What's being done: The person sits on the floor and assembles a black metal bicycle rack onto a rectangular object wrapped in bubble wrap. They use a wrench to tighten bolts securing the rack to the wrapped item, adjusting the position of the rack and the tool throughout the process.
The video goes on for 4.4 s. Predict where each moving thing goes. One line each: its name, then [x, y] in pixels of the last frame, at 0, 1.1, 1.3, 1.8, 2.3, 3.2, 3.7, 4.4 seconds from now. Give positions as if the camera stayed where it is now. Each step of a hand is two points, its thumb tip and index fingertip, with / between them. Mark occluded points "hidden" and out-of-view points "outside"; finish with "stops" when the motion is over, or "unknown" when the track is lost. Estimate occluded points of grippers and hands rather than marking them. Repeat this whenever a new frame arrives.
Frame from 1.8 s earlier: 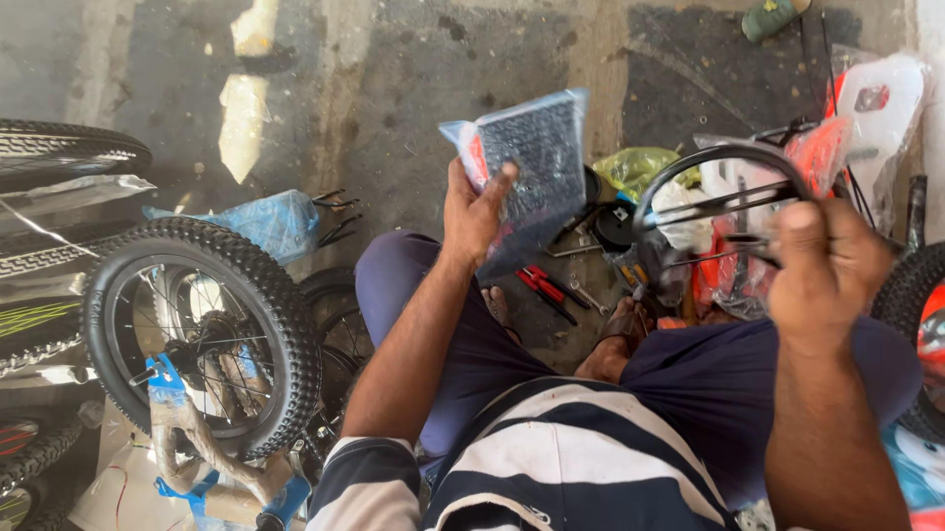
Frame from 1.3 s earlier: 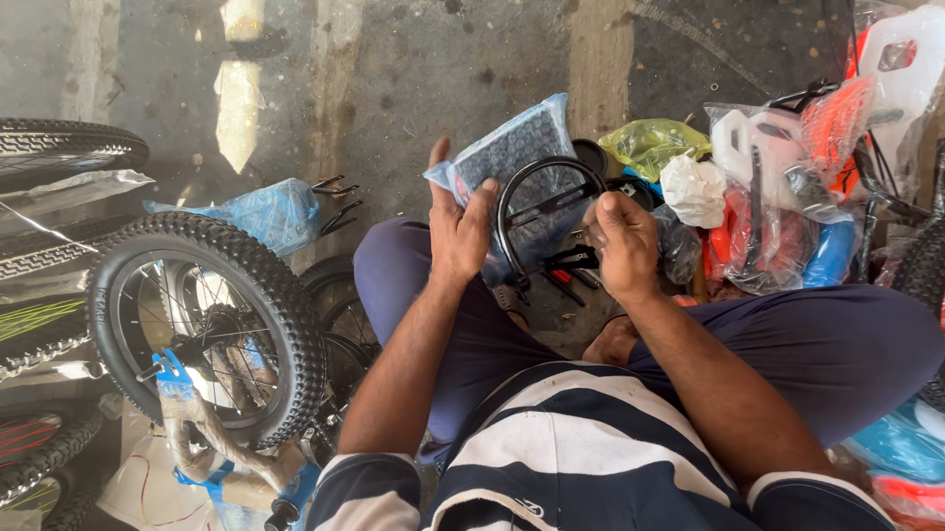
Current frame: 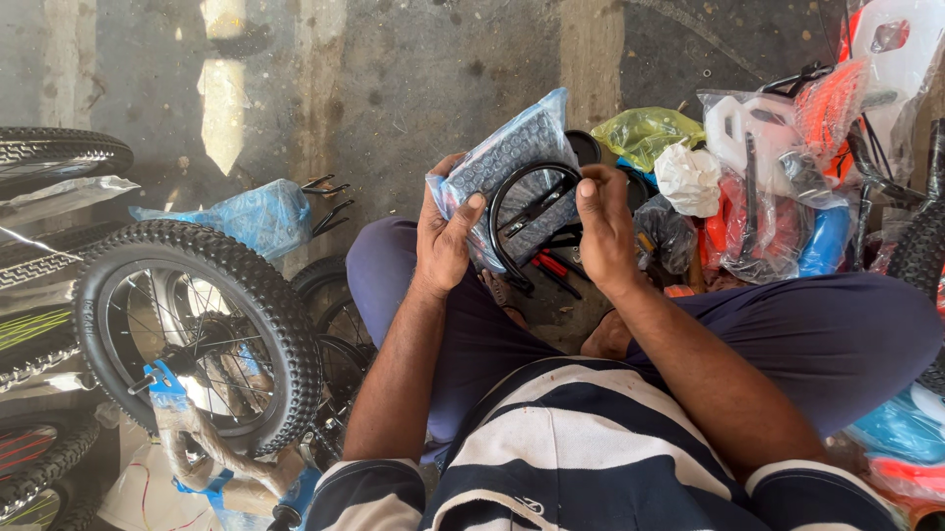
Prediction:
bubble-wrapped rectangular pad: [505, 174] [467, 151] [465, 147] [458, 158] [458, 137] [461, 145] [462, 140] [471, 137]
black metal bicycle rack: [534, 218] [498, 192] [497, 187] [497, 190] [500, 169] [490, 189] [494, 175] [509, 167]
left hand: [476, 197]/[464, 158] [473, 175]/[429, 147] [472, 173]/[424, 148] [461, 178]/[416, 155] [468, 165]/[416, 145] [474, 174]/[420, 154] [476, 175]/[422, 151] [485, 173]/[430, 147]
right hand: [592, 189]/[579, 177] [534, 139]/[514, 144] [529, 133]/[509, 138] [603, 200]/[609, 194] [579, 260]/[582, 259] [487, 201]/[486, 190] [488, 189]/[509, 194] [499, 185]/[520, 195]

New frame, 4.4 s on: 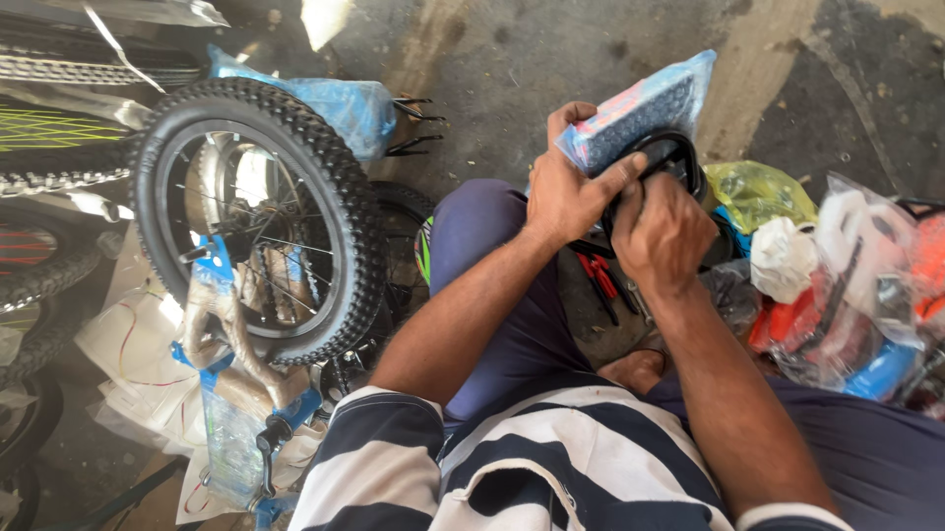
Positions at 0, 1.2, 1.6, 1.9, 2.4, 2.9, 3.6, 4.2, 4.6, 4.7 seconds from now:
bubble-wrapped rectangular pad: [638, 118] [618, 124] [609, 118] [613, 100] [612, 109] [612, 110] [615, 113] [627, 115] [637, 118] [638, 118]
black metal bicycle rack: [657, 165] [645, 184] [644, 164] [648, 159] [641, 161] [639, 168] [628, 174] [636, 174] stops
left hand: [639, 163]/[582, 108] [621, 160]/[569, 117] [616, 145]/[565, 109] [620, 140]/[564, 100] [619, 147]/[565, 110] [622, 147]/[561, 110] [622, 153]/[568, 107] [630, 156]/[578, 107] [637, 158]/[583, 107] [637, 158]/[583, 107]
right hand: [633, 180]/[645, 197] [709, 226]/[713, 236] [638, 277]/[645, 273] [634, 264]/[642, 271] [641, 260]/[649, 266] [705, 183]/[716, 187] [658, 163]/[659, 147] [668, 167]/[678, 156] [669, 154]/[680, 167] [668, 157]/[677, 172]

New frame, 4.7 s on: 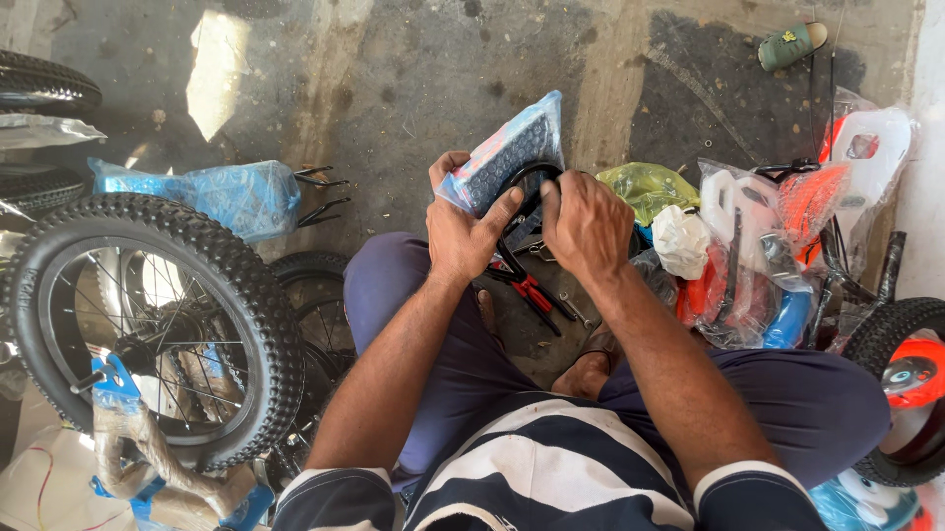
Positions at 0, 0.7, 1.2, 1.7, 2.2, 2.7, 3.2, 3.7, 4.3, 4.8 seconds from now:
bubble-wrapped rectangular pad: [508, 156] [509, 157] [510, 157] [492, 149] [473, 171] [466, 171] [465, 175] [468, 172] [471, 175] [484, 171]
black metal bicycle rack: [529, 204] [529, 204] [532, 204] [514, 197] [490, 209] [487, 211] [488, 210] [488, 211] [487, 211] [500, 217]
left hand: [516, 193]/[458, 154] [519, 193]/[460, 153] [522, 194]/[463, 156] [481, 238]/[428, 205] [463, 245]/[445, 234] [461, 245]/[443, 236] [460, 245]/[441, 236] [453, 244]/[439, 236] [455, 245]/[444, 243] [488, 194]/[443, 151]
right hand: [550, 183]/[563, 194] [550, 180]/[561, 200] [554, 179]/[565, 202] [549, 193]/[561, 167] [530, 203]/[537, 179] [527, 204]/[535, 180] [524, 205]/[534, 182] [522, 212]/[530, 190] [522, 212]/[532, 190] [531, 203]/[535, 179]

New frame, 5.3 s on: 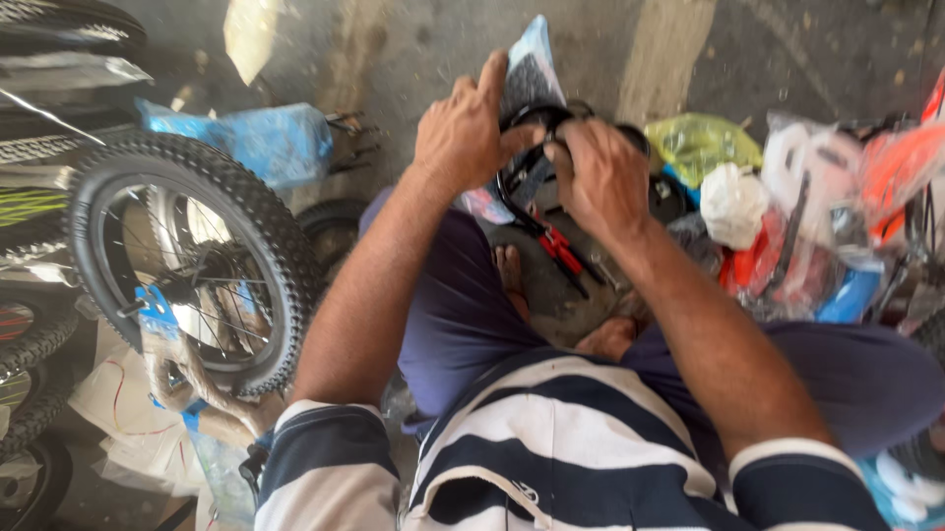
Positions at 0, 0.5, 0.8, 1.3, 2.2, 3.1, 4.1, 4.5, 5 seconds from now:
bubble-wrapped rectangular pad: [517, 103] [519, 130] [517, 122] [487, 126] [484, 121] [480, 125] [495, 121] [508, 127] [511, 126]
black metal bicycle rack: [529, 159] [531, 166] [535, 155] [514, 173] [516, 161] [519, 154] [534, 153] [540, 170] [543, 173]
small silver wrench: [605, 268] [605, 268] [605, 268] [605, 268] [605, 268] [605, 268] hidden hidden [555, 196]
left hand: [539, 138]/[493, 50] [535, 123]/[503, 77] [527, 116]/[495, 70] [505, 148]/[468, 53] [500, 137]/[460, 49] [495, 132]/[441, 52] [507, 136]/[456, 47] [522, 149]/[474, 64] [527, 156]/[477, 72]
right hand: [553, 145]/[564, 137] [553, 133]/[567, 141] [568, 140]/[578, 152] [598, 259]/[604, 260] [578, 183]/[591, 179] [567, 195]/[577, 186] [612, 277]/[613, 259] [615, 204]/[607, 197] [569, 192]/[561, 186]

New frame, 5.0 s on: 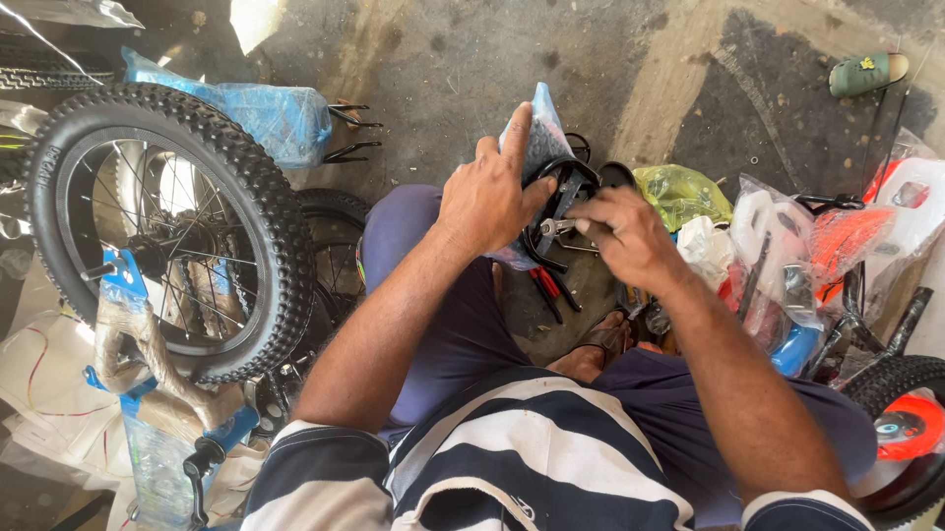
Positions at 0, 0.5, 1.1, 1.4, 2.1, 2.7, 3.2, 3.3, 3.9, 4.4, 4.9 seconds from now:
black metal bicycle rack: [561, 204] [562, 200] [563, 197] [571, 192] [551, 195] [542, 209] [539, 214] [541, 216] [547, 205] stops
small silver wrench: [567, 226] [548, 284] [534, 325] hidden hidden [553, 203] [545, 210] [546, 210] [519, 254] [578, 223] [564, 219]
left hand: [548, 185]/[514, 100] [555, 177]/[519, 92] [544, 172]/[506, 96] [552, 174]/[516, 91] [533, 180]/[492, 100] [536, 182]/[494, 103] [537, 188]/[499, 107] [540, 189]/[499, 107] [539, 183]/[499, 101] [532, 187]/[492, 111] [532, 189]/[494, 112]
right hand: [580, 224]/[571, 218] [538, 277]/[544, 263] [591, 303]/[590, 291] [523, 332]/[526, 330] [587, 273]/[570, 248] [577, 195]/[556, 192] [582, 188]/[562, 194] [581, 197]/[561, 198] [514, 290]/[515, 268] [600, 226]/[601, 222] [581, 211]/[581, 205]

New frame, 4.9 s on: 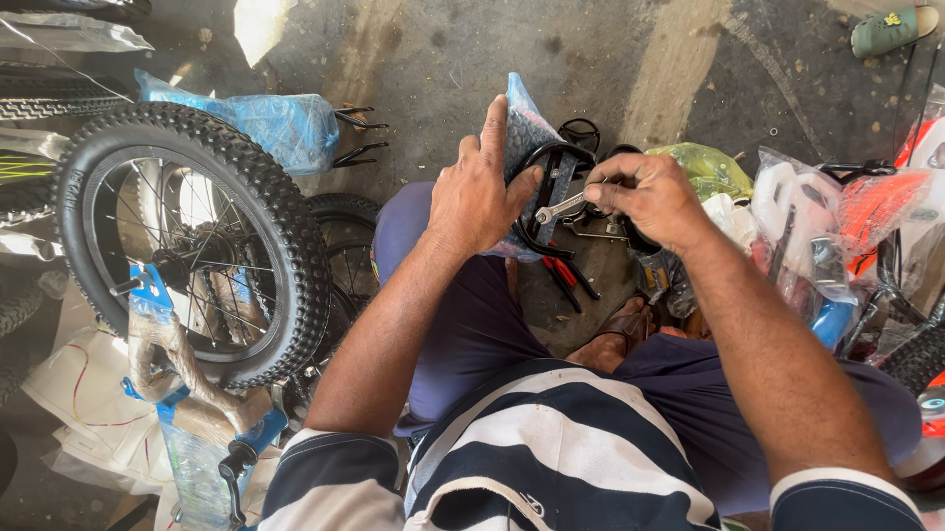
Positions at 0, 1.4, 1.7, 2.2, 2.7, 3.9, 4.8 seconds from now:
bubble-wrapped rectangular pad: [524, 148] [542, 140] [545, 143] [543, 147] [539, 151] [537, 148] [548, 152]
black metal bicycle rack: [552, 195] [569, 191] [564, 200] [569, 196] [566, 200] [562, 202] [568, 206]
small silver wrench: [570, 204] [554, 247] [590, 199] [562, 243] [576, 221] [565, 232] [559, 249]
left hand: [534, 174]/[490, 95] [554, 180]/[513, 95] [555, 182]/[518, 96] [553, 178]/[513, 93] [549, 182]/[510, 99] [547, 188]/[508, 101] [554, 192]/[521, 104]
right hand: [589, 193]/[589, 188] [531, 305]/[535, 272] [597, 174]/[603, 187] [562, 259]/[554, 277] [586, 224]/[591, 222] [568, 241]/[581, 253] [571, 260]/[564, 279]

